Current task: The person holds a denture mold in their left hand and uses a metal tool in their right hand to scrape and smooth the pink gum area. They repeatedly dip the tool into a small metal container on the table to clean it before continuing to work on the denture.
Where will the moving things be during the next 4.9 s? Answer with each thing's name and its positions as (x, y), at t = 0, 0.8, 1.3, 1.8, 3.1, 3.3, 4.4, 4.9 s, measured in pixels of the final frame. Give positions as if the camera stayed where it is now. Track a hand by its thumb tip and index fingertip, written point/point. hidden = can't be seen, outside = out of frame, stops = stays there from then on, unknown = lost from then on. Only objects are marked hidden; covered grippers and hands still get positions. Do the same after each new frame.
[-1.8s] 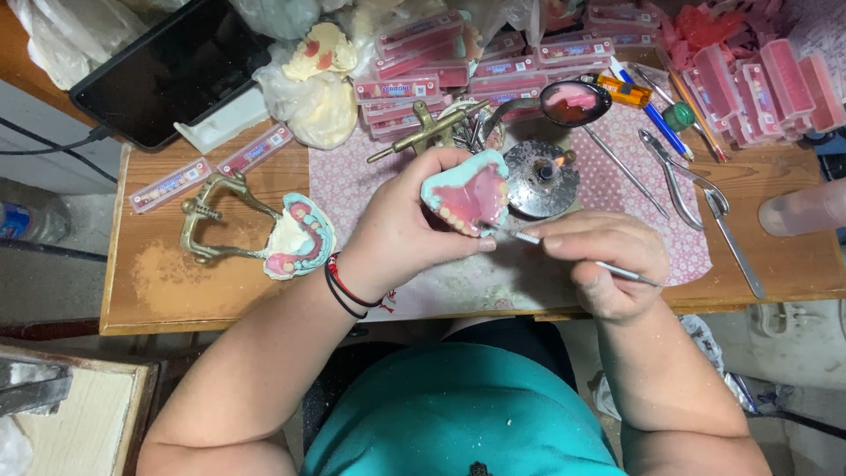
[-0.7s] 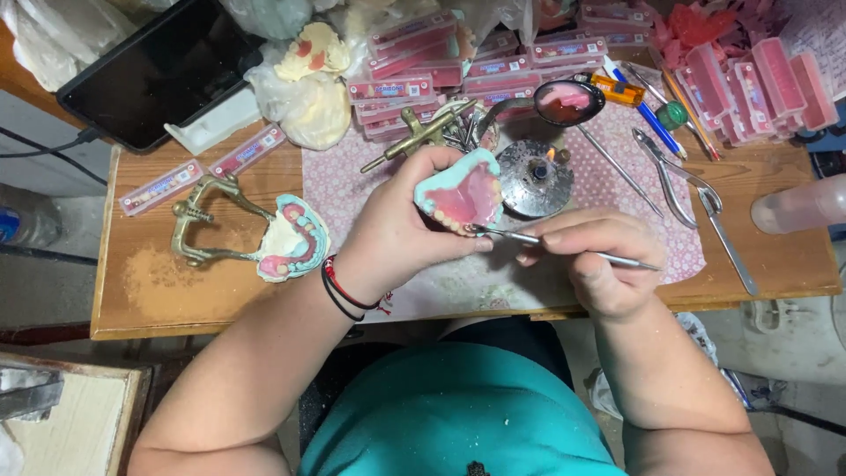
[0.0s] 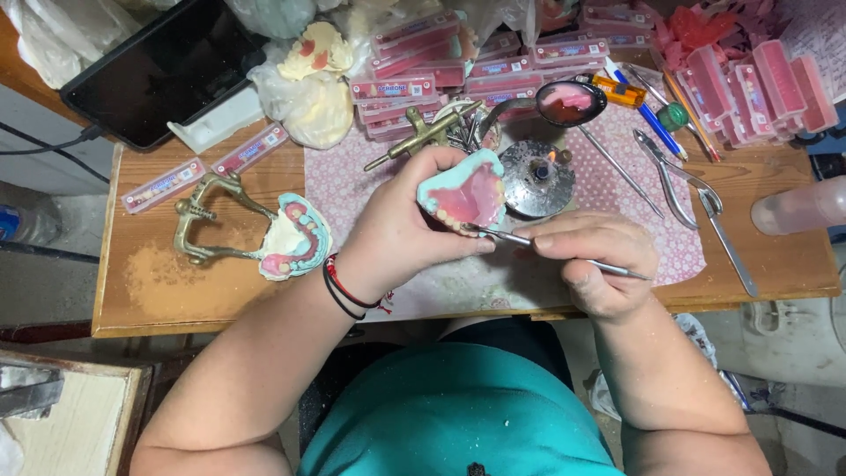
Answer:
slim metal wax spatula: (558, 251) (562, 241) (609, 219) (648, 147) (559, 251) (558, 255) (579, 239) (639, 175)
left hand: (490, 250)/(468, 166) (490, 249)/(472, 170) (485, 239)/(475, 159) (476, 234)/(481, 152) (474, 229)/(462, 160) (469, 231)/(461, 158) (476, 226)/(466, 161) (477, 225)/(464, 148)
right hand: (568, 269)/(537, 248) (576, 256)/(542, 234) (623, 232)/(594, 212) (665, 135)/(637, 132) (569, 271)/(537, 246) (570, 277)/(539, 251) (591, 255)/(559, 234) (645, 151)/(617, 164)

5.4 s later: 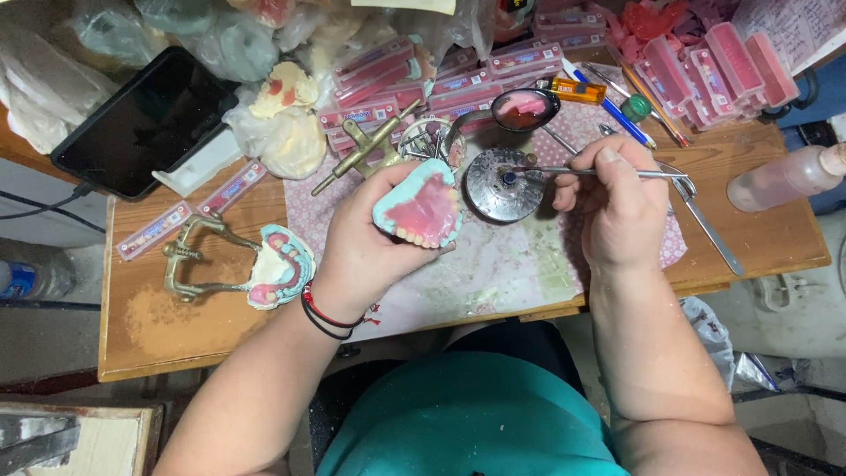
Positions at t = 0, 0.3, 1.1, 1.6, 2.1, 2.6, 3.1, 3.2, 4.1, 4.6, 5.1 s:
blue and pink upper denture mold with brass mount: (419, 206) (419, 206) (432, 216) (445, 225) stops
slim metal wax spatula: (598, 172) (597, 171) (619, 143) (607, 134) (542, 223) (542, 224) (550, 230) (567, 216) (586, 191) (538, 236) (548, 231)
left hand: (449, 245)/(423, 170) (449, 245)/(423, 171) (446, 241)/(438, 182) (462, 257)/(453, 197) (464, 257)/(456, 194) (459, 256)/(456, 196) (461, 254)/(454, 194) (456, 261)/(452, 194) (461, 259)/(452, 191) (459, 251)/(453, 191) (456, 249)/(451, 188)
right hand: (600, 153)/(579, 165) (600, 152)/(577, 165) (626, 127)/(609, 131) (621, 120)/(601, 125) (549, 227)/(526, 219) (552, 229)/(531, 218) (562, 228)/(538, 221) (582, 211)/(557, 207) (605, 181)/(570, 179) (548, 240)/(524, 234) (556, 239)/(533, 225)

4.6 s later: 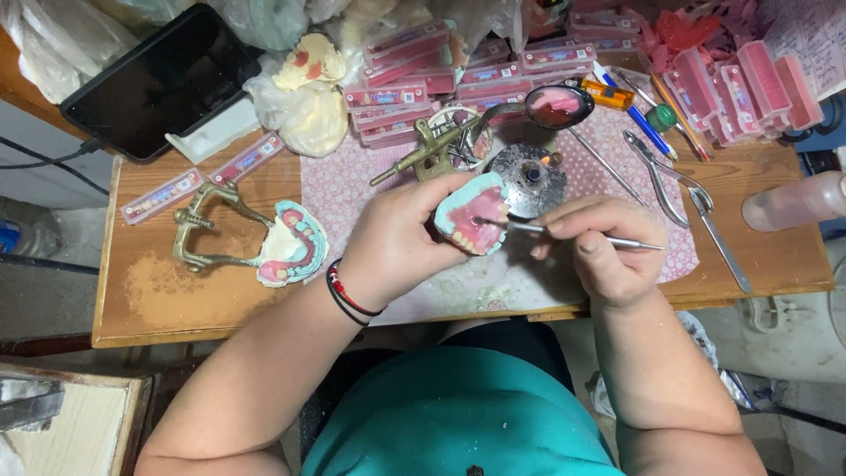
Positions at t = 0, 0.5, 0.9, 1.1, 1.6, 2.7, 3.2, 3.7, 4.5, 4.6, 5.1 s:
slim metal wax spatula: (568, 233) (578, 229) (580, 233) (600, 219) (635, 145) (543, 253) (543, 254) (641, 148) (554, 247) (535, 261) (539, 262)
right hand: (580, 238)/(553, 230) (587, 237)/(562, 222) (595, 236)/(567, 225) (614, 226)/(587, 213) (659, 128)/(624, 134) (548, 272)/(523, 247) (550, 276)/(525, 249) (664, 137)/(636, 136) (557, 273)/(536, 248) (533, 281)/(514, 257) (543, 282)/(517, 259)

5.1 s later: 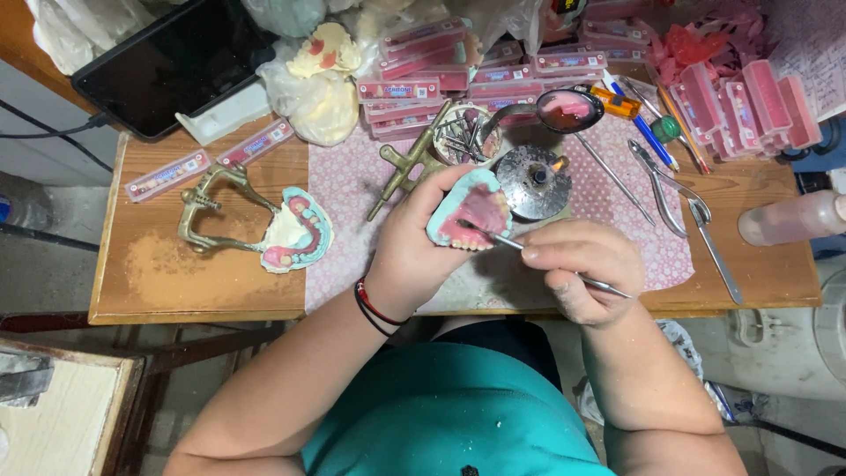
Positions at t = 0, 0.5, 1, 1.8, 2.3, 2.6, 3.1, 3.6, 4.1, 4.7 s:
slim metal wax spatula: (545, 259) (646, 177) (639, 159) (536, 260) (556, 244) (640, 161) (647, 175) (553, 240) (556, 245) (644, 152)
right hand: (548, 279)/(523, 256) (663, 172)/(640, 162) (658, 153)/(636, 147) (544, 280)/(521, 259) (574, 258)/(545, 249) (657, 151)/(631, 148) (667, 171)/(638, 161) (562, 251)/(536, 238) (565, 257)/(537, 246) (669, 146)/(637, 141)

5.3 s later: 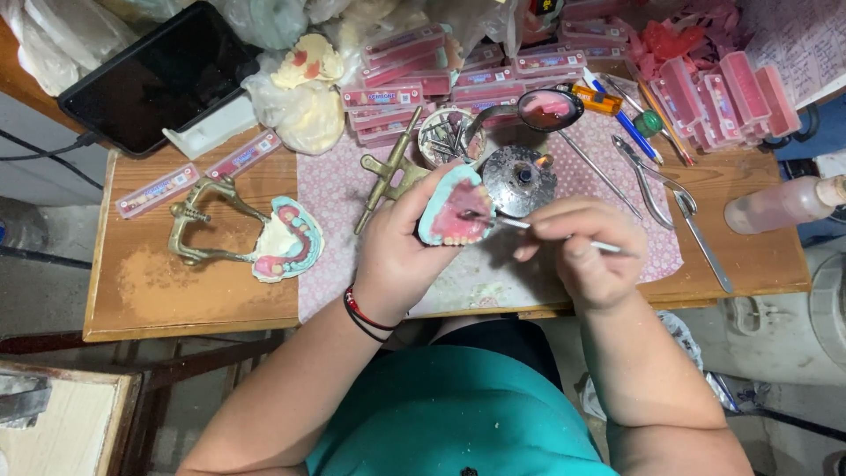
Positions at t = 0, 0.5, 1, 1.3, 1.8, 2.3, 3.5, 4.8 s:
slim metal wax spatula: (550, 233) (547, 239) (625, 153) (622, 149) (560, 218) (554, 230) (560, 233) (623, 143)
left hand: (473, 233)/(457, 167) (469, 231)/(457, 164) (458, 233)/(454, 163) (466, 231)/(456, 163) (461, 240)/(459, 168) (468, 235)/(457, 166) (463, 234)/(451, 164) (457, 245)/(452, 165)
right hand: (566, 242)/(539, 234) (559, 246)/(530, 240) (647, 154)/(624, 142) (636, 140)/(611, 137) (576, 229)/(548, 217) (566, 233)/(538, 230) (572, 246)/(543, 234) (655, 139)/(627, 135)

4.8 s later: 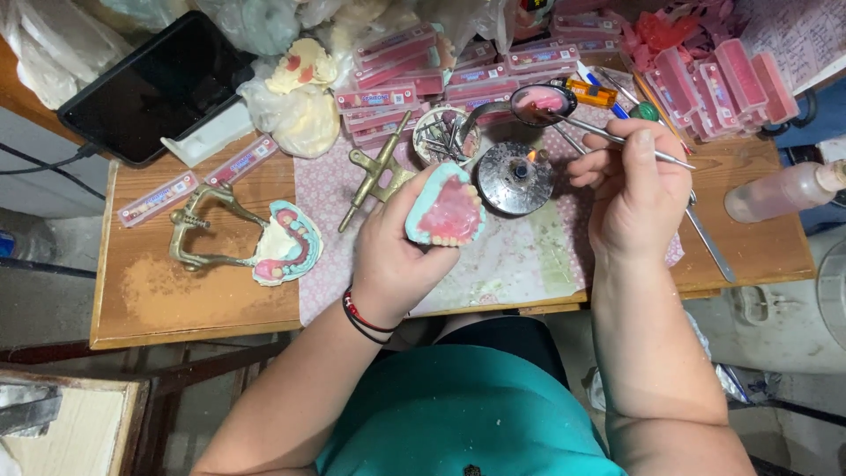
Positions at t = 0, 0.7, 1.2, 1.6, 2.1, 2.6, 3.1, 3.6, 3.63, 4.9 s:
slim metal wax spatula: (615, 138) (558, 202) (566, 210) (553, 215) (558, 234) (610, 144) (590, 201) (551, 231) (550, 231) (585, 198)
left hand: (452, 244)/(443, 165) (449, 250)/(453, 179) (447, 252)/(449, 181) (450, 249)/(449, 175) (454, 243)/(446, 168) (458, 230)/(439, 159) stops
right hand: (647, 132)/(619, 128) (582, 197)/(553, 199) (594, 201)/(561, 206) (575, 221)/(546, 216) (578, 243)/(540, 236) (632, 133)/(606, 131) (614, 209)/(586, 197) (569, 240)/(540, 232) (569, 242)/(540, 235) (607, 207)/(578, 194)

